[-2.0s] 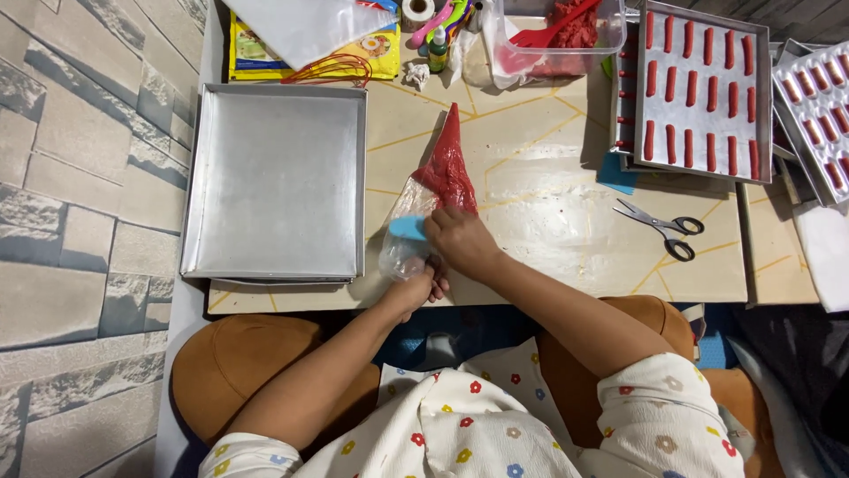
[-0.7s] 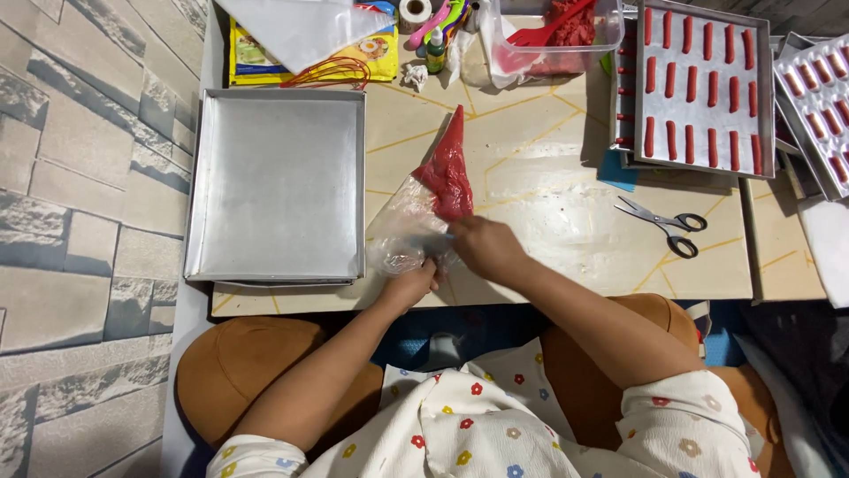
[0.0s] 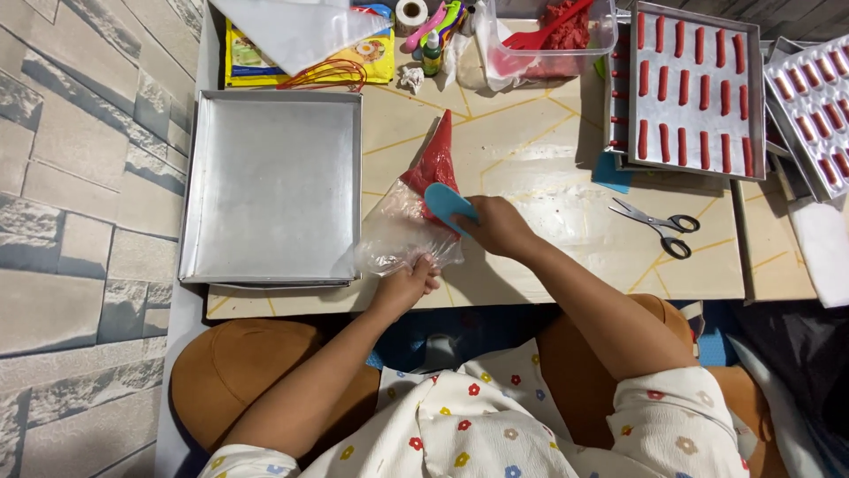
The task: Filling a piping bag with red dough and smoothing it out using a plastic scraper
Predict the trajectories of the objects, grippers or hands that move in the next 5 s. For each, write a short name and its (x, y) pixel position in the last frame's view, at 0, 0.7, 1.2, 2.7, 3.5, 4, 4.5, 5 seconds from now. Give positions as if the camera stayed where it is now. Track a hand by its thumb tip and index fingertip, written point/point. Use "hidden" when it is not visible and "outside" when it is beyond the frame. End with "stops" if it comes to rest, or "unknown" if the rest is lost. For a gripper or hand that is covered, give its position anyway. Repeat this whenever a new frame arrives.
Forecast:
rounded blue plastic scraper: (448, 207) (413, 230) (448, 228) (429, 241) (428, 222) (486, 194) (488, 185) (427, 251)
left hand: (431, 255)/(437, 273) (442, 269)/(442, 280) (458, 263)/(453, 264) (443, 273)/(448, 275) (443, 265)/(452, 280) (446, 286)/(465, 247) (415, 235)/(435, 207) (437, 276)/(434, 288)
right hand: (459, 222)/(466, 222) (440, 235)/(438, 237) (466, 238)/(463, 229) (455, 242)/(454, 243) (457, 223)/(454, 224) (500, 208)/(499, 195) (502, 202)/(503, 190) (450, 248)/(449, 246)

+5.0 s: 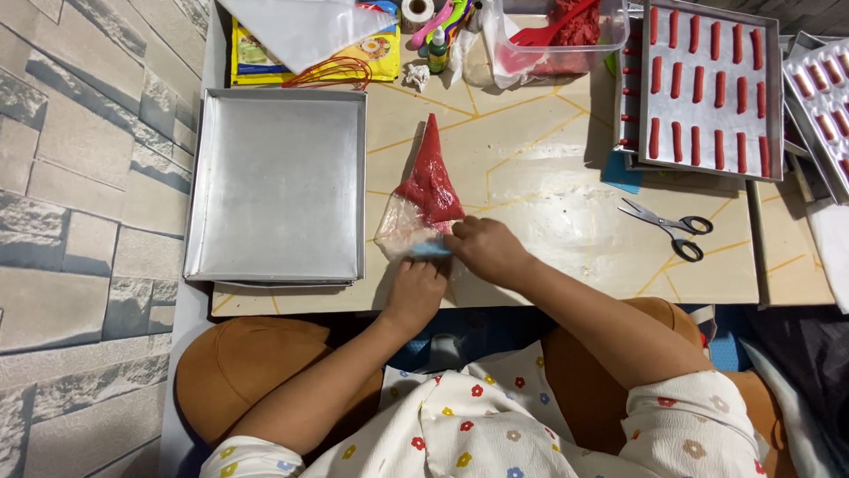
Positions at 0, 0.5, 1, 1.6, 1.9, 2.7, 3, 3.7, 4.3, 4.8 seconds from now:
rounded blue plastic scraper: (431, 248) (420, 235) (448, 207) (487, 177) (482, 182) (422, 241) (417, 225) (417, 258) (444, 238) (421, 219)
left hand: (441, 274)/(437, 286) (449, 276)/(446, 287) (477, 305)/(482, 296) (425, 259)/(444, 231) (423, 265)/(441, 225) (466, 298)/(458, 306) (462, 295)/(464, 302) (461, 300)/(461, 311) stops
right hand: (454, 246)/(454, 244) (441, 235)/(439, 234) (465, 218)/(460, 206) (498, 193)/(498, 183) (492, 196)/(492, 187) (442, 236)/(440, 236) (441, 221)/(438, 224) (439, 252)/(439, 254) (447, 246)/(446, 237) (438, 222)/(436, 219)

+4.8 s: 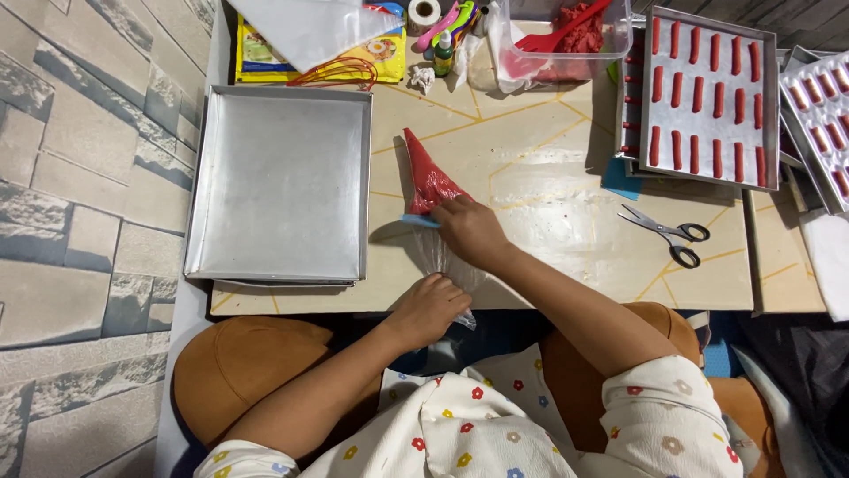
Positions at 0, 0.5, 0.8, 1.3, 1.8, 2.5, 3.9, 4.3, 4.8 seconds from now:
rounded blue plastic scraper: (423, 220) (456, 228) (437, 259) (437, 233) (433, 243) (418, 231) (425, 217) (416, 240) (444, 218)
left hand: (460, 307)/(463, 309) (469, 328)/(472, 283) (483, 312)/(466, 295) (456, 280)/(459, 278) (439, 259)/(443, 263) (440, 269)/(444, 274) (438, 269)/(446, 274) (445, 280)/(446, 289) (440, 278)/(448, 278)
right hand: (440, 223)/(438, 220) (471, 234)/(468, 225) (453, 252)/(451, 250) (454, 231)/(449, 227) (451, 240)/(446, 238) (441, 226)/(437, 226) (447, 213)/(442, 213) (439, 231)/(433, 230) (463, 228)/(459, 220)

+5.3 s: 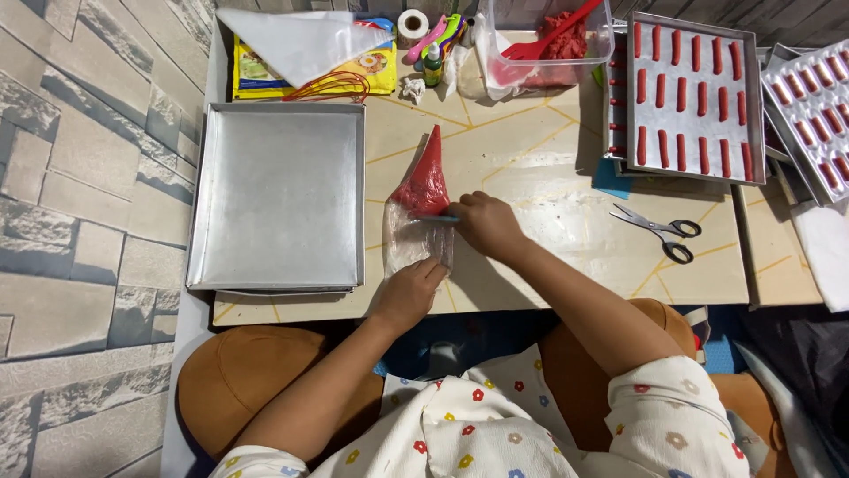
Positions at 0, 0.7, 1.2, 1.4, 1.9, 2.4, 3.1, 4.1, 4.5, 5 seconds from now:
piping bag with red dough: (421, 207) (422, 212) (429, 216) (428, 216) (426, 208) (441, 206) (449, 221) (453, 214) (455, 198) (463, 199)
rounded blue plastic scraper: (439, 218) (435, 225) (449, 211) (440, 229) (413, 226) (429, 225) (438, 207) (439, 228) (446, 211) (417, 213)
left hand: (432, 278)/(443, 277) (443, 291)/(453, 286) (424, 304)/(438, 271) (428, 291)/(433, 287) (446, 291)/(439, 304) (453, 294)/(458, 294) (454, 294)/(454, 299) (450, 295)/(449, 302) (453, 293)/(457, 297) (465, 306)/(466, 308)
right hand: (457, 221)/(453, 216) (459, 227)/(453, 221) (463, 225)/(461, 217) (452, 239)/(447, 228) (437, 233)/(433, 227) (443, 237)/(445, 226) (447, 226)/(448, 208) (456, 245)/(455, 230) (460, 230)/(462, 213) (435, 229)/(436, 219)

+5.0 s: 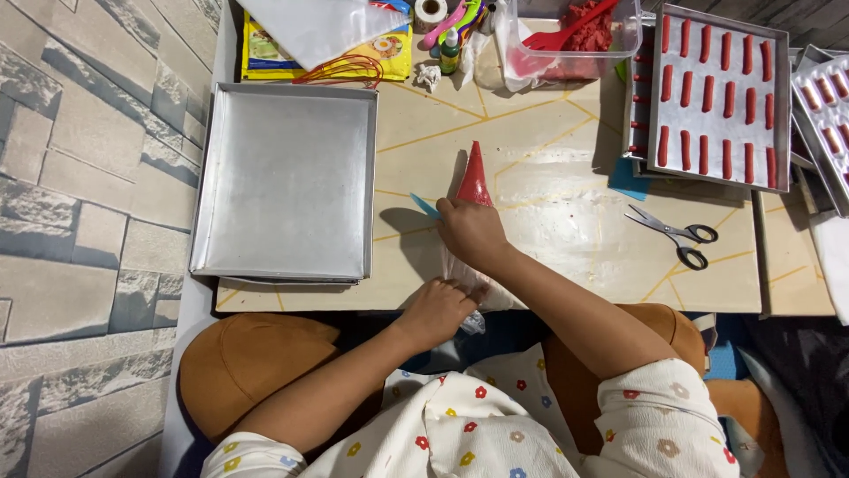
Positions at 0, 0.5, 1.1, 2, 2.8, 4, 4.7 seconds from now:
piping bag with red dough: (474, 194) (484, 228) (490, 232) (449, 229) (403, 222) (387, 209) (381, 215)
rounded blue plastic scraper: (426, 207) (487, 165) (559, 185) stops
left hand: (470, 303)/(472, 305) (462, 304)/(478, 297) (461, 333)/(495, 317) (438, 240)/(426, 205) (438, 227)/(403, 182) (433, 205)/(371, 189) (430, 211)/(348, 199)
right hand: (442, 223)/(444, 213) (490, 186)/(500, 156) (574, 190)/(584, 154) (442, 259)/(441, 216) (421, 257)/(437, 200) (428, 249)/(433, 204) (436, 247)/(434, 227)

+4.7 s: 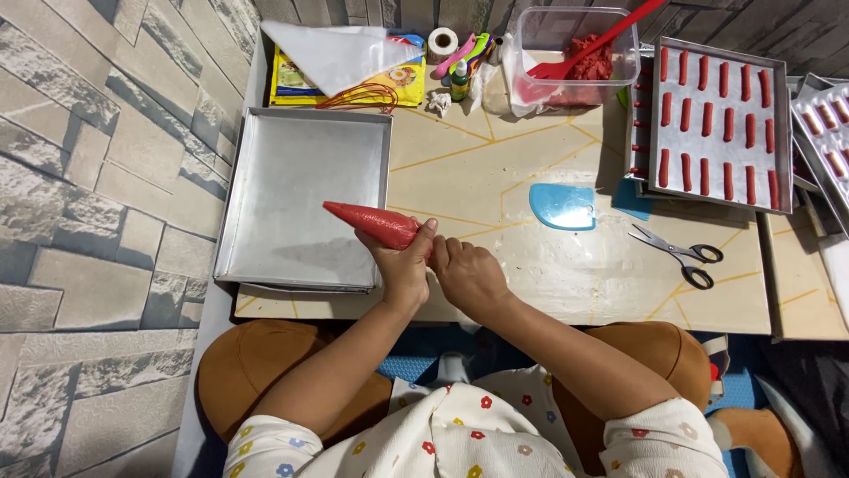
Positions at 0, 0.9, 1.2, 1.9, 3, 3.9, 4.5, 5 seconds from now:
piping bag with red dough: (393, 230) (417, 213) (408, 237) (410, 242) (426, 219) (418, 239) (429, 222) (422, 252)
left hand: (439, 226)/(363, 214) (426, 222)/(408, 183) (414, 208)/(398, 205) (402, 222)/(401, 204) (427, 221)/(415, 187) (430, 220)/(414, 214) (436, 229)/(414, 190) (428, 232)/(420, 216)
right hand: (443, 261)/(442, 243) (442, 245)/(434, 260) (427, 270)/(431, 282) (440, 260)/(441, 279) (459, 244)/(463, 251) (453, 265)/(446, 266) (460, 245)/(467, 252) (447, 275)/(457, 273)

